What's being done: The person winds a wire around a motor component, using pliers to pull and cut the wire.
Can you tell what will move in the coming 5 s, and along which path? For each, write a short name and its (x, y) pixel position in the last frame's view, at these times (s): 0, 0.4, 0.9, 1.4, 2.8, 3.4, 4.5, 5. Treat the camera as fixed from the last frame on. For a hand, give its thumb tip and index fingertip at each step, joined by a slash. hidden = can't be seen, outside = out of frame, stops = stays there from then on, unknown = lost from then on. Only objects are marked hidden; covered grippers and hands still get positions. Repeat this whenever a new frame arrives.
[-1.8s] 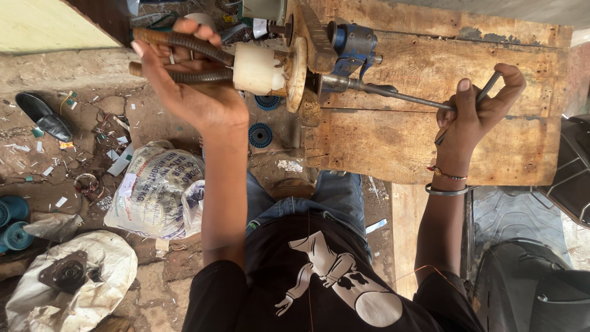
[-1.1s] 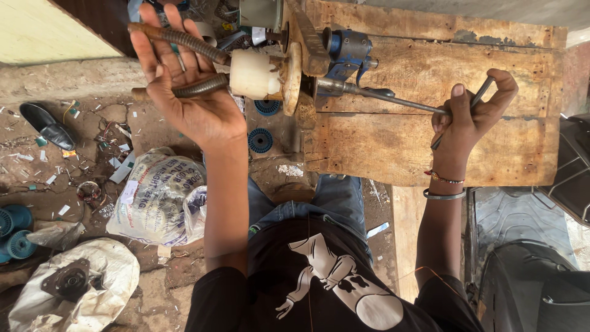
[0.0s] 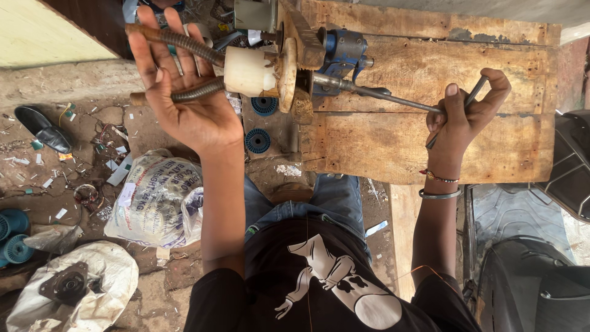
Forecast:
T-handle socket wrench: (407, 102) (410, 101) (413, 100) (413, 94) (417, 97) (409, 113) (434, 161) (419, 122)
rusty pliers: (194, 67) (194, 63) (193, 66) (184, 68) (183, 59) (140, 110) (334, 145) (334, 145)
wooden winding arm with white spool: (265, 73) (268, 70) (269, 72) (268, 75) (266, 68) (266, 75) (266, 75) (297, 33)
left hand: (157, 70)/(136, 31) (158, 68)/(135, 29) (141, 53)/(138, 16) (148, 54)/(144, 24) (146, 43)/(143, 9) (108, 108)/(87, 70) (325, 151)/(310, 124) (318, 37)/(297, 10)
right hand: (454, 84)/(483, 77) (457, 82)/(487, 76) (461, 81)/(493, 74) (473, 68)/(484, 85) (471, 85)/(469, 100) (450, 119)/(449, 118) (425, 170)/(421, 166) (397, 150)/(384, 152)

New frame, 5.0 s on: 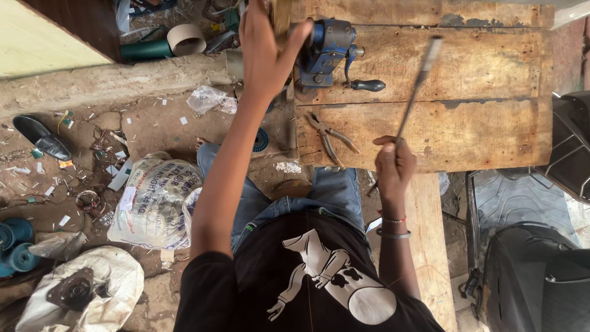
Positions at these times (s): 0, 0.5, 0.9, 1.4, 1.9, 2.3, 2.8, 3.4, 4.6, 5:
T-handle socket wrench: (408, 111) (378, 7) outside outside (454, 64) (448, 152) (468, 125) (304, 120) (308, 89) (292, 107)
wooden winding arm with white spool: (278, 28) (278, 17) outside outside outside (242, 67) (255, 108) (257, 71) (257, 82) (256, 83)
left hand: (301, 31)/(278, 5) (289, 6)/outside (286, 7)/outside (289, 6)/outside (297, 21)/outside (196, 91)/(195, 51) (243, 79)/(245, 91) (238, 47)/(240, 64) (235, 57)/(239, 77) (235, 60)/(238, 79)
right hand: (389, 141)/(376, 144) (388, 20)/(401, 40) outside outside (442, 56)/(435, 59) (449, 153)/(448, 145) (466, 117)/(456, 122) (327, 146)/(323, 147) (322, 108)/(318, 110) (308, 122)/(306, 114)

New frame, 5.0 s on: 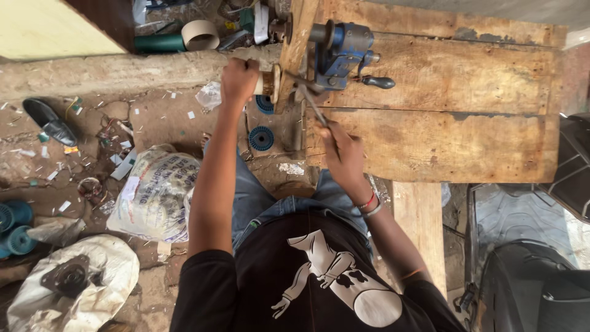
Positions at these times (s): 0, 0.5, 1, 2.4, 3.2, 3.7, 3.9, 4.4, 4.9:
T-handle socket wrench: (317, 111) (416, 99) (451, 116) stops
wooden winding arm with white spool: (270, 83) (267, 101) (270, 98) (276, 27) stops
thin copper wire: (420, 281) (420, 281) (420, 281) (420, 281) (363, 225) (333, 195) (314, 181) (309, 160) (236, 81)
left hand: (251, 59)/(252, 78) (258, 79)/(258, 91) (268, 104)/(267, 99) (262, 31)/(265, 35) (246, 144)/(252, 143) (262, 144)/(296, 141) (270, 130)/(264, 105) (234, 106)/(243, 118) (161, 2)/(164, 8)
right hand: (322, 126)/(320, 117) (404, 136)/(398, 128) (412, 102)/(410, 91) (357, 109)/(350, 113) (376, 114)/(371, 111) (363, 217)/(352, 228) (362, 226)/(354, 236) (373, 176)/(367, 185) (289, 112)/(285, 117)

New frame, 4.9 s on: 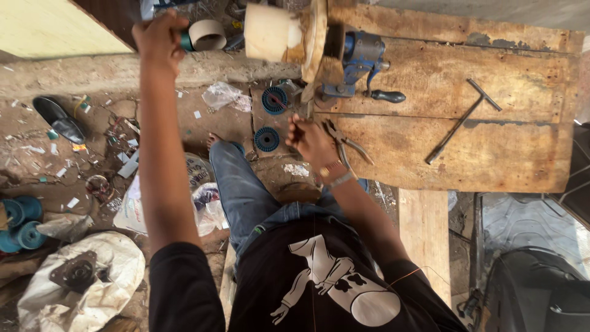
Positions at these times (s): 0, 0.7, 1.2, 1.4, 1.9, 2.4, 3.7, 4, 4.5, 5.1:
T-handle socket wrench: (461, 122) (461, 122) (461, 122) (461, 122) (461, 122) (461, 122) (339, 158) (321, 134) (307, 132) (321, 118)
wooden winding arm with white spool: (289, 37) (289, 37) (282, 67) (278, 70) (278, 74) (278, 124) (277, 78) stops
thin copper wire: (244, 88) (268, 54) (249, 75) (249, 88) (252, 104) (261, 129) (263, 76) (265, 78) stops
left hand: (175, 10)/(177, 15) outside (261, 81)/(252, 77) (267, 101)/(260, 95) (259, 107)/(256, 95) (243, 115)/(253, 133) (272, 61)/(267, 77) stops
right hand: (296, 117)/(293, 122) (309, 82)/(303, 80) (316, 118)/(333, 92) (312, 121)/(332, 94) (306, 129)/(332, 100) (373, 144)/(378, 132) (349, 192)/(342, 196) (339, 172)/(335, 179) (323, 169)/(319, 171) (330, 157)/(329, 163)

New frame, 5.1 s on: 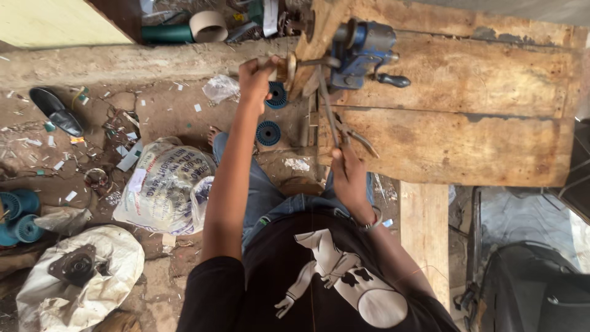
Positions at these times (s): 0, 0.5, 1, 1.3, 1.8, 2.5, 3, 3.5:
T-handle socket wrench: (328, 109) (333, 111) (364, 107) (356, 106) (337, 107) (319, 118) (329, 111) (328, 117)
left hand: (274, 54)/(272, 70) (274, 62)/(269, 79) (272, 60)/(268, 76) (273, 59)/(262, 79) (272, 56)/(269, 74) (273, 55)/(272, 72) (272, 54)/(260, 77) (273, 58)/(273, 74)
right hand: (335, 149)/(333, 155) (346, 145)/(344, 149) (348, 150)/(344, 151) (346, 148)/(341, 150) (338, 152)/(336, 155) (330, 147)/(329, 149) (334, 150)/(331, 155) (335, 146)/(331, 152)

